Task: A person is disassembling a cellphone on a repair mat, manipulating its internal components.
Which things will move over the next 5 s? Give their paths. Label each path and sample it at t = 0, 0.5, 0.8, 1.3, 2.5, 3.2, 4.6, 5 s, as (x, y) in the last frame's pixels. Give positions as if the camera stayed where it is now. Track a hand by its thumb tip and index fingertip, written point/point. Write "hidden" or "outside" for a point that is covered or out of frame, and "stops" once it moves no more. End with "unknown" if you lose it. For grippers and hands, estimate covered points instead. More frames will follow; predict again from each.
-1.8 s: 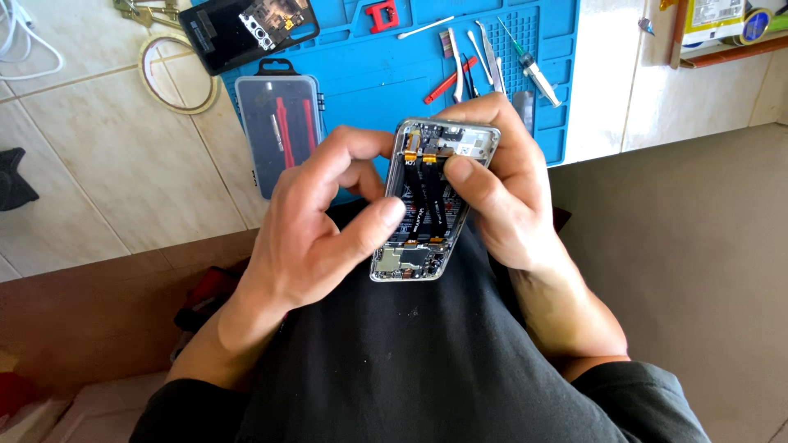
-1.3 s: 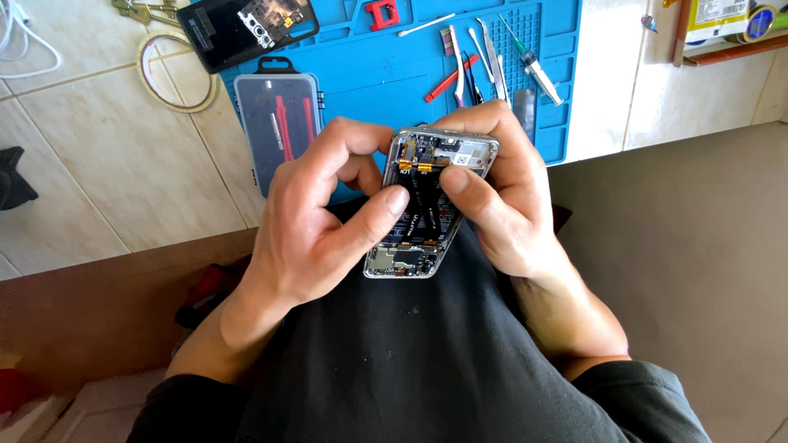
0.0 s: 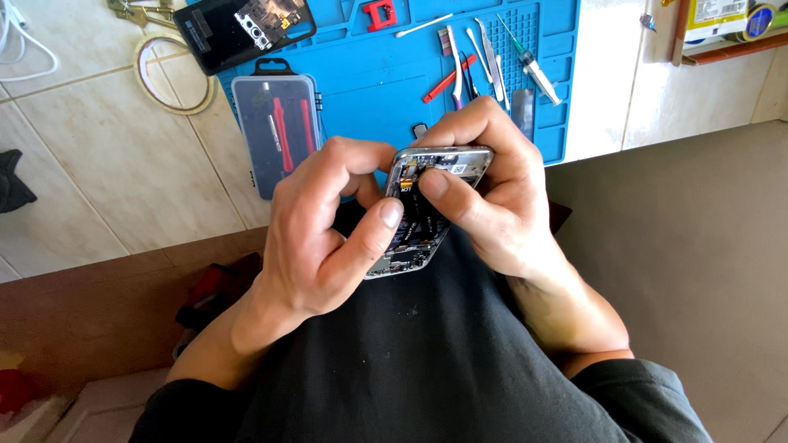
opened smartphone with exposed battery and circuit boards: (425, 212) (430, 209) (429, 211) (430, 213) (411, 173) (350, 116) (377, 125) (372, 132)
left hand: (392, 204)/(396, 166) (404, 197)/(402, 170) (400, 199)/(399, 171) (400, 203)/(402, 173) (428, 145)/(426, 94) (266, 103)/(432, 47) (316, 73)/(441, 80) (313, 81)/(436, 77)
right hand: (429, 174)/(429, 152) (448, 166)/(437, 149) (438, 165)/(434, 150) (450, 171)/(439, 154) (483, 169)/(489, 166) (442, 195)/(453, 184) (439, 203)/(425, 201) (440, 211)/(424, 205)

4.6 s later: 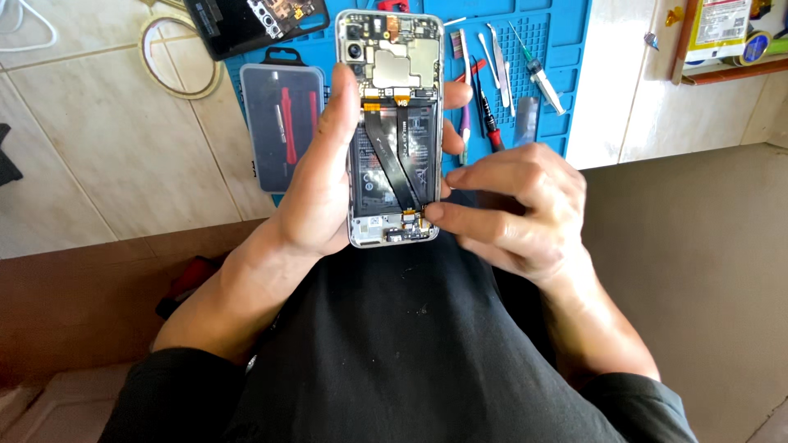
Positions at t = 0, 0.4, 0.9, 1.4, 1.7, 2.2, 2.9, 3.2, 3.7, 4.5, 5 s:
opened smartphone with exposed battery and circuit boards: (392, 130) (386, 137) (400, 144) (404, 143) (408, 144) (396, 145) (393, 136) (390, 139) (357, 131) (359, 136) (343, 123)
left hand: (337, 76)/(455, 91) (334, 84)/(451, 87) (357, 92)/(454, 82) (382, 132)/(436, 80) (402, 157)/(426, 90) (406, 177)/(399, 101) (413, 175)/(394, 73) (381, 156)/(397, 68) (323, 105)/(380, 50) (328, 122)/(387, 50) (381, 141)/(352, 39)
right hand: (447, 209)/(433, 207) (448, 217)/(432, 211) (449, 209)/(439, 210) (452, 188)/(456, 183) (434, 170)/(445, 172) (435, 146)/(436, 153) (431, 117)/(432, 129) (445, 132)/(445, 128) (436, 177)/(441, 184) (435, 203)/(446, 201) (439, 194)/(434, 189)

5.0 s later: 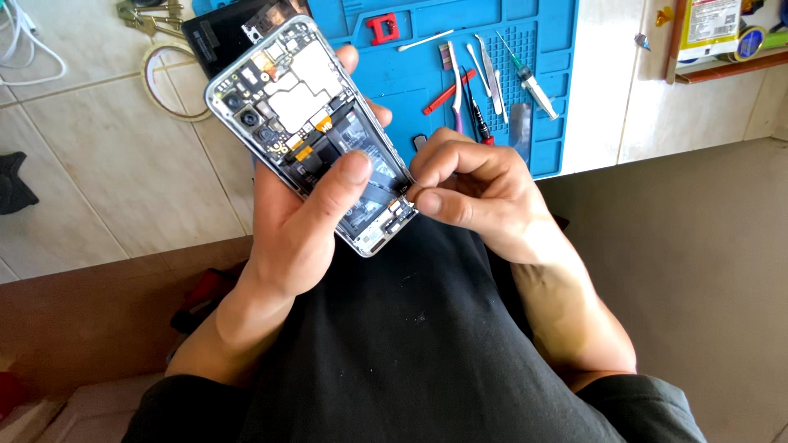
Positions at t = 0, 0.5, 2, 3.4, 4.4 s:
opened smartphone with exposed battery and circuit boards: (320, 140) (313, 143) (369, 124) (447, 144) (484, 155)
left hand: (354, 157)/(327, 61) (349, 163)/(329, 61) (377, 180)/(391, 99) (372, 254)/(344, 154) (363, 220)/(330, 118)
right hand: (419, 203)/(416, 199) (432, 205)/(436, 195) (425, 247)/(471, 92) (400, 227)/(398, 233) (407, 222)/(413, 209)

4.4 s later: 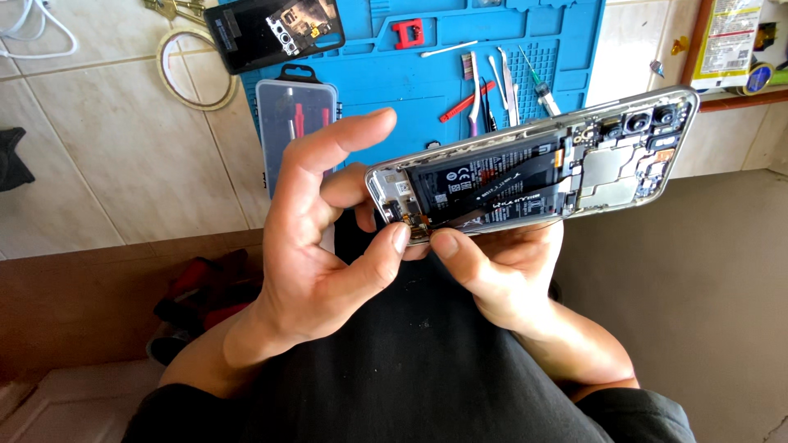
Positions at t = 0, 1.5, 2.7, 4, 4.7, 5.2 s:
opened smartphone with exposed battery and circuit boards: (529, 175) (548, 202) (533, 175) (542, 193) (515, 151) (502, 145)
left hand: (406, 231)/(380, 125) (405, 243)/(369, 145) (406, 236)/(369, 147) (409, 237)/(373, 158) (409, 220)/(384, 135) (404, 213)/(390, 121)
right hand: (440, 234)/(444, 221) (440, 251)/(444, 222) (432, 229)/(455, 193) (427, 236)/(463, 182) (438, 216)/(453, 162) (433, 229)/(434, 184)

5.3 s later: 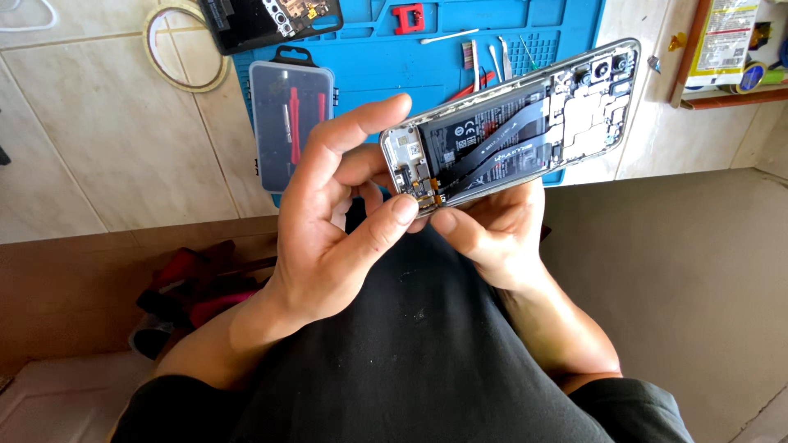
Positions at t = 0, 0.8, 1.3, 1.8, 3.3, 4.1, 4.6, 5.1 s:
opened smartphone with exposed battery and circuit boards: (511, 133) (526, 163) (537, 180) (533, 174) (479, 97) (461, 117) (452, 132) (449, 129)
left hand: (413, 200)/(397, 108) (408, 212)/(387, 137) (405, 217)/(380, 150) (400, 212)/(379, 146) (425, 225)/(361, 161) (437, 220)/(406, 134) (427, 228)/(391, 148) (429, 229)/(389, 150)
right hand: (438, 215)/(448, 162) (430, 225)/(445, 185) (429, 229)/(463, 167) (426, 223)/(455, 167) (443, 219)/(437, 153) (459, 215)/(433, 176) (477, 197)/(430, 179) (482, 167)/(443, 191)

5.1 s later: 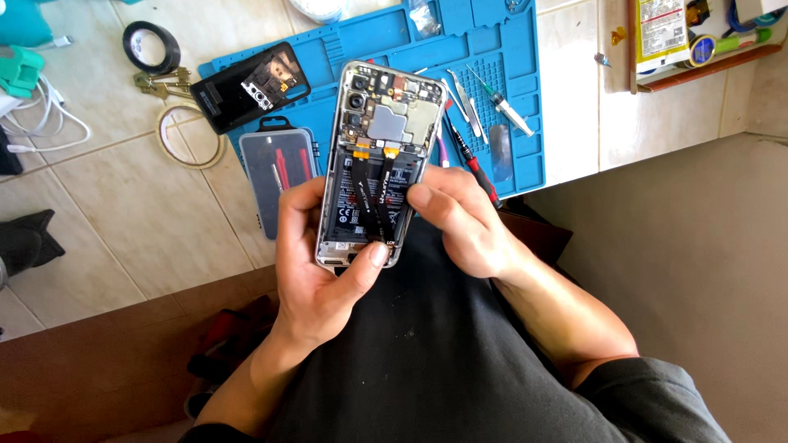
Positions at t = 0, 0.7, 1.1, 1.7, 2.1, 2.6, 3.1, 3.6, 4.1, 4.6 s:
opened smartphone with exposed battery and circuit boards: (380, 164) (378, 158) (377, 156) (365, 156) (362, 153) (349, 144) (344, 153) (351, 156) (360, 160) (425, 103)
left hand: (378, 248)/(339, 189) (382, 243)/(345, 178) (374, 241)/(350, 177) (370, 231)/(337, 158) (366, 227)/(331, 160) (346, 202)/(331, 160) (340, 203)/(315, 175) (346, 203)/(318, 172) (338, 189)/(325, 162) (374, 195)/(377, 197)
right hand: (410, 189)/(392, 215) (406, 210)/(381, 205) (394, 233)/(386, 215) (385, 227)/(374, 209) (385, 232)/(363, 192) (374, 205)/(358, 144) (381, 196)/(372, 147) (385, 194)/(376, 149) (396, 200)/(386, 157) (443, 154)/(452, 106)

